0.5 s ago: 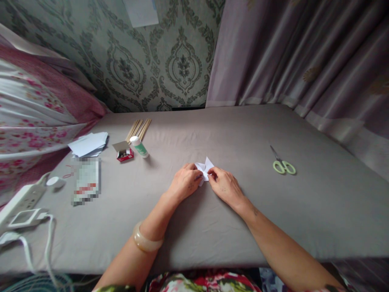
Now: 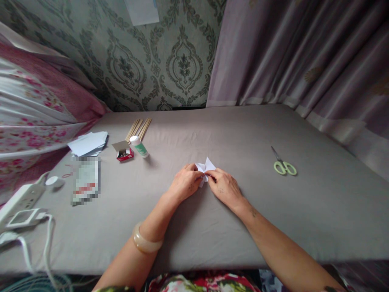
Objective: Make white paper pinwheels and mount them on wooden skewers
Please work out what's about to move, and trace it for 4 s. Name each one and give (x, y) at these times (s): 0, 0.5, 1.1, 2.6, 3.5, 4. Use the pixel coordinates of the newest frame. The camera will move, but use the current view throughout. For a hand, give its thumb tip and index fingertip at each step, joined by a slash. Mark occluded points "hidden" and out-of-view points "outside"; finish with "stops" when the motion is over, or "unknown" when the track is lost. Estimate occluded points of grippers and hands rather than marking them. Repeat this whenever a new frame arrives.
left hand: (201, 179)/(205, 178) (201, 179)/(205, 179) (191, 166)/(193, 167) (197, 171)/(197, 175) (193, 176)/(196, 178) (189, 171)/(197, 172)
right hand: (210, 177)/(204, 174) (210, 177)/(204, 175) (212, 175)/(204, 179) (218, 167)/(209, 164) (218, 173)/(214, 171) (215, 178)/(211, 178)

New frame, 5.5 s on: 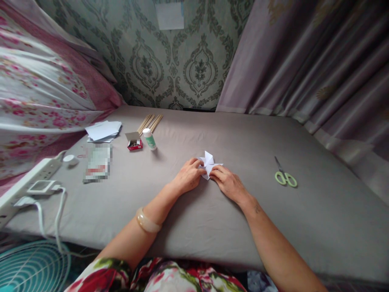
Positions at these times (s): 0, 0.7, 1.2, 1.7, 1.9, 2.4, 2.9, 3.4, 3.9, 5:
left hand: (199, 174)/(207, 175) (201, 180)/(207, 181) (202, 180)/(207, 181) (203, 180)/(208, 179) (203, 180)/(208, 179) (204, 180)/(208, 180) (204, 180)/(208, 180) (204, 180)/(208, 180) (202, 174)/(207, 175) (194, 162)/(197, 161)
right hand: (211, 177)/(208, 178) (212, 179)/(211, 182) (213, 174)/(211, 177) (212, 172)/(211, 173) (212, 172)/(211, 173) (213, 171)/(211, 174) (212, 172)/(211, 174) (211, 172)/(208, 171) stops

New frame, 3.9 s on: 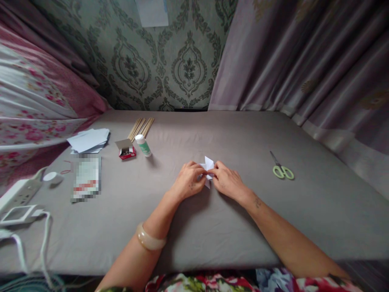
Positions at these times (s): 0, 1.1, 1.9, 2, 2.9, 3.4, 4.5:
left hand: (203, 177)/(208, 177) (193, 166)/(196, 164) (193, 167)/(196, 166) (193, 167)/(195, 166) (207, 176)/(208, 178) stops

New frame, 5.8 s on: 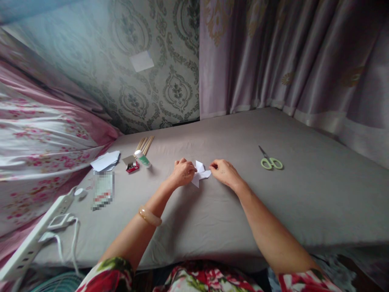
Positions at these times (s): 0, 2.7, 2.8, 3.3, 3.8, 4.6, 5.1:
small metal thumbtack: hidden hidden hidden hidden hidden (189, 172) (199, 169)
left hand: (191, 172)/(197, 175) (134, 169)/(133, 171) stops
right hand: (211, 168)/(209, 169) (211, 164)/(214, 169) (211, 163)/(214, 169) (212, 163)/(213, 168) (213, 162)/(214, 168) (192, 173)/(190, 174) (199, 169)/(199, 171)

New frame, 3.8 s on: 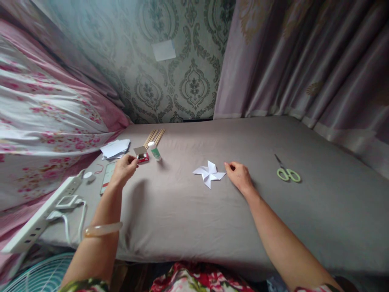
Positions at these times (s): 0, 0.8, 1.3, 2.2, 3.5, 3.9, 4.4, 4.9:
small metal thumbtack: hidden (205, 171) (214, 169) (220, 165) (210, 169) stops
right hand: (226, 163)/(226, 170) (208, 172)/(205, 173) (214, 169)/(213, 171) (220, 163)/(221, 165) (213, 169)/(212, 170) stops

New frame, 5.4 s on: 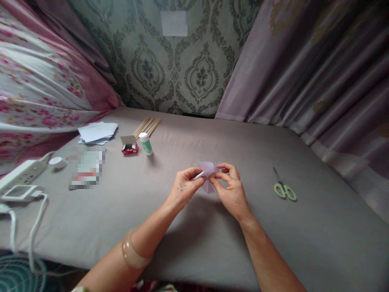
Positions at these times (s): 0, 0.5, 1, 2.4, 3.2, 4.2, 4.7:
right hand: (211, 177)/(210, 180) (211, 178)/(208, 180) (209, 178)/(207, 179) (208, 176)/(206, 177) (209, 175)/(209, 170) (210, 176)/(210, 174) (209, 176)/(208, 177)

